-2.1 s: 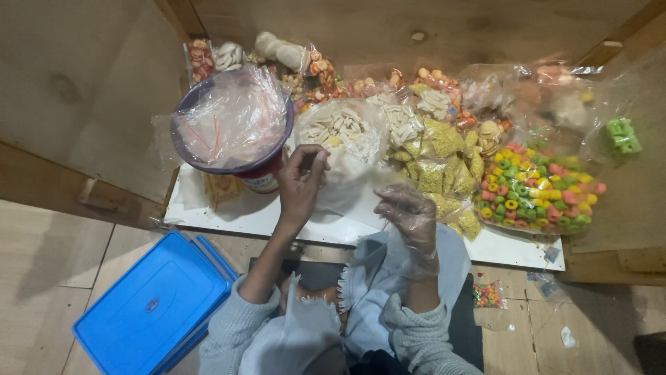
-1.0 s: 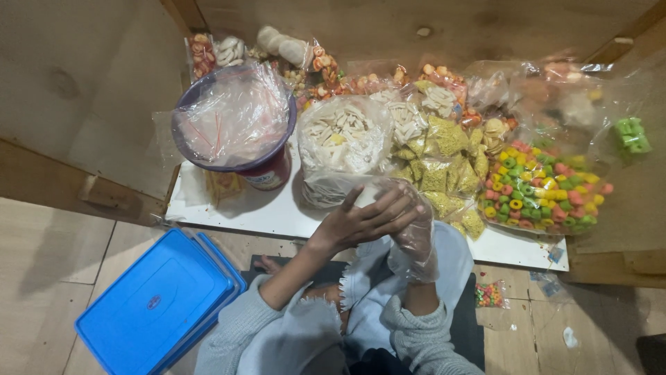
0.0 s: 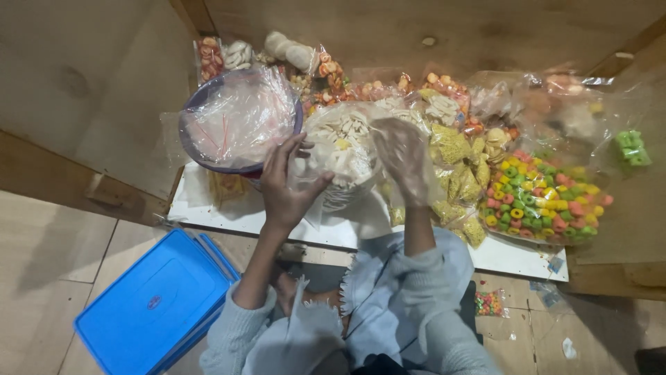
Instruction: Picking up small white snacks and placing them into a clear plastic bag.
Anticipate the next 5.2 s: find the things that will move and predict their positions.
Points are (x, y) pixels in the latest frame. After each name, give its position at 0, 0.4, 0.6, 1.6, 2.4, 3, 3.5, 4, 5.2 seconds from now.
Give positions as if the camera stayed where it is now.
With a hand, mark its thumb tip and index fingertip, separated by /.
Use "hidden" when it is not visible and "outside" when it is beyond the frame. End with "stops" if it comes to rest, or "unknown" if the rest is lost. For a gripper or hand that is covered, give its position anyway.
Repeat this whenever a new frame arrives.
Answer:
small clear zip bag: (315, 170) (323, 169) (324, 168) (323, 167) (322, 166) (327, 164) (329, 161) (329, 166) (320, 166)
left hand: (335, 176)/(303, 136) (346, 185)/(313, 136) (346, 183)/(313, 138) (335, 187)/(315, 131) (341, 182)/(306, 136) (342, 182)/(312, 138) (343, 183)/(314, 138) (345, 186)/(318, 139) (348, 187)/(301, 125)
right hand: (369, 135)/(374, 128) (352, 118)/(353, 108) (360, 123)/(350, 112) (329, 161)/(326, 157) (345, 162)/(339, 148) (346, 139)/(339, 130) (343, 128)/(339, 120) (334, 121)/(331, 113) (342, 166)/(342, 168)

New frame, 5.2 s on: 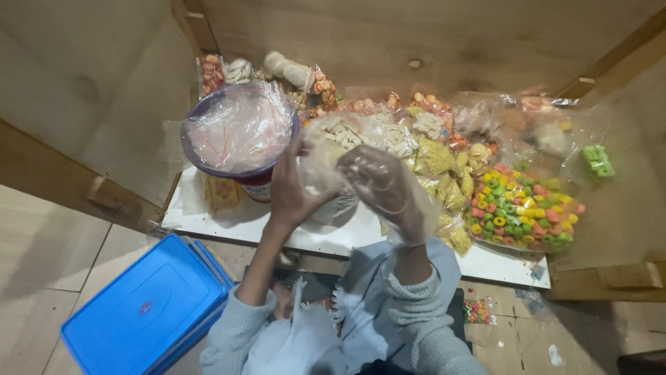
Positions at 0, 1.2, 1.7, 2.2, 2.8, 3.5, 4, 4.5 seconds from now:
small clear zip bag: (318, 167) (304, 140) (305, 142) (304, 141) (311, 149) (292, 152) (301, 148) (303, 147)
left hand: (343, 188)/(302, 130) (275, 158)/(274, 141) (274, 161)/(276, 147) (273, 162)/(275, 148) (282, 162)/(283, 148) (291, 166)/(282, 157) (290, 163)/(289, 155) (288, 162)/(291, 154)
right hand: (338, 165)/(339, 168) (326, 112)/(324, 106) (327, 116)/(326, 110) (357, 117)/(358, 107) (327, 149)/(331, 131) (353, 125)/(352, 119) (340, 144)/(337, 142) (345, 129)/(346, 122)

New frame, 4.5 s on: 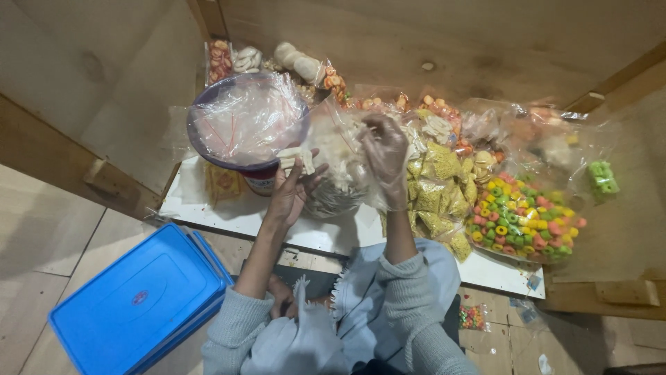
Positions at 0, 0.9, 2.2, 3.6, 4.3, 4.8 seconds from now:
small clear zip bag: (314, 144) (317, 154) (323, 171) (330, 180) (315, 152) (309, 152)
left hand: (299, 159)/(301, 150) (301, 162)/(300, 155) (335, 176)/(326, 161) (329, 167)/(325, 168) (279, 156)/(294, 147) (266, 157)/(292, 147)
right hand: (361, 129)/(362, 122) (355, 136)/(352, 133) (357, 156)/(347, 157) (348, 175)/(345, 181) (382, 129)/(378, 129) (352, 122)/(365, 121)

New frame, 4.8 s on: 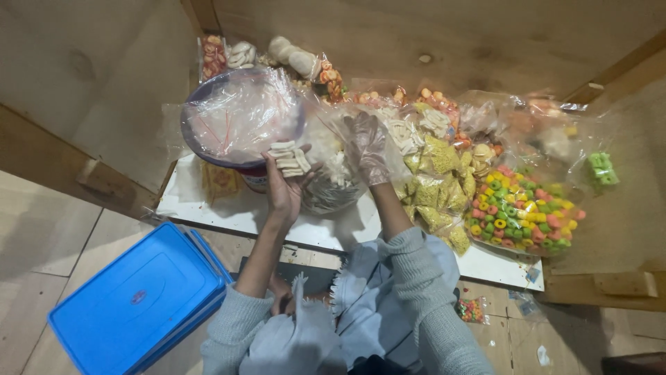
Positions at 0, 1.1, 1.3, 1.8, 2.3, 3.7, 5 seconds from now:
small clear zip bag: (305, 147) (311, 149) (314, 152) (314, 148) (300, 144) (310, 145) (318, 150)
left hand: (262, 153)/(288, 142) (271, 154)/(298, 145) (273, 155)/(299, 144) (322, 167)/(305, 152) (302, 162)/(302, 161) (314, 165)/(308, 153) (325, 167)/(320, 148)
right hand: (347, 116)/(361, 114) (340, 126)/(339, 125) (338, 148)/(338, 133) (350, 144)/(345, 125) (369, 132)/(367, 126) (363, 116)/(364, 117) (357, 137)/(343, 135)

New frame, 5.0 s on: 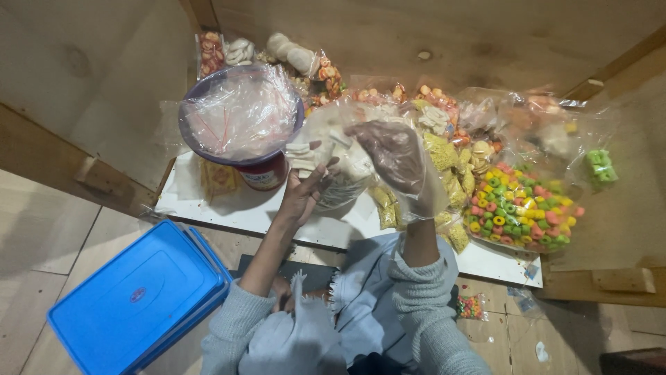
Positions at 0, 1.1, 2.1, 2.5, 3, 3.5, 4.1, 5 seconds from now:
left hand: (324, 164)/(319, 145) (293, 152)/(299, 152) (292, 153)/(302, 147) (297, 154)/(306, 149) (307, 156)/(308, 150) (291, 151)/(292, 155) (291, 155)/(297, 148) (291, 154)/(301, 150)
right hand: (356, 133)/(342, 132) (357, 128)/(357, 126) (351, 127)/(353, 120) (345, 134)/(342, 123) (343, 150)/(331, 137) (337, 139)/(344, 122) (340, 124)/(338, 124) (342, 127)/(337, 110)

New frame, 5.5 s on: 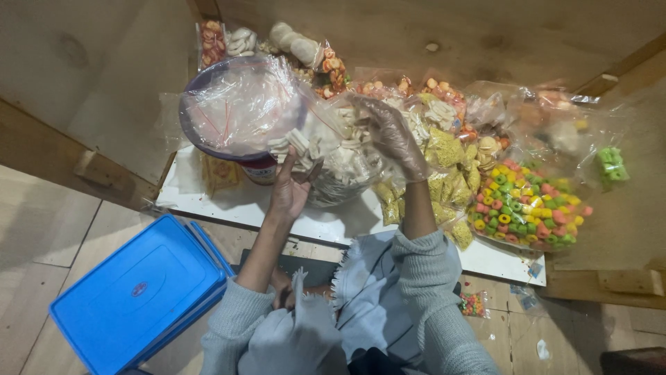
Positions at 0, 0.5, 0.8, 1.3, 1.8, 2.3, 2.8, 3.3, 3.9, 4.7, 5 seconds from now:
small clear zip bag: (308, 139) (310, 139) (314, 136) (318, 138) (319, 143) (315, 147) (316, 153) (320, 169) (319, 163) (335, 154) (340, 148)
white snack stick: hidden hidden hidden (353, 106) (344, 137) hidden hidden hidden hidden hidden hidden
white snack stick: hidden hidden hidden hidden hidden hidden hidden hidden hidden (368, 96) (353, 122)
left hand: (293, 148)/(304, 145) (296, 146)/(306, 142) (301, 146)/(305, 139) (304, 147)/(302, 138) (310, 151)/(306, 138) (323, 161)/(311, 147) (321, 181)/(304, 158) (323, 178)/(311, 158) (314, 177)/(304, 157) (320, 158)/(309, 130) (333, 163)/(322, 135)
right hand: (365, 130)/(339, 106) (364, 129)/(365, 109) (369, 119)/(366, 116) (346, 108)/(362, 106) (336, 144)/(332, 128) (337, 139)/(338, 140) (340, 121)/(339, 118) (334, 130)/(329, 115) (358, 129)/(357, 128) (378, 93)/(382, 88) (350, 124)/(351, 120)

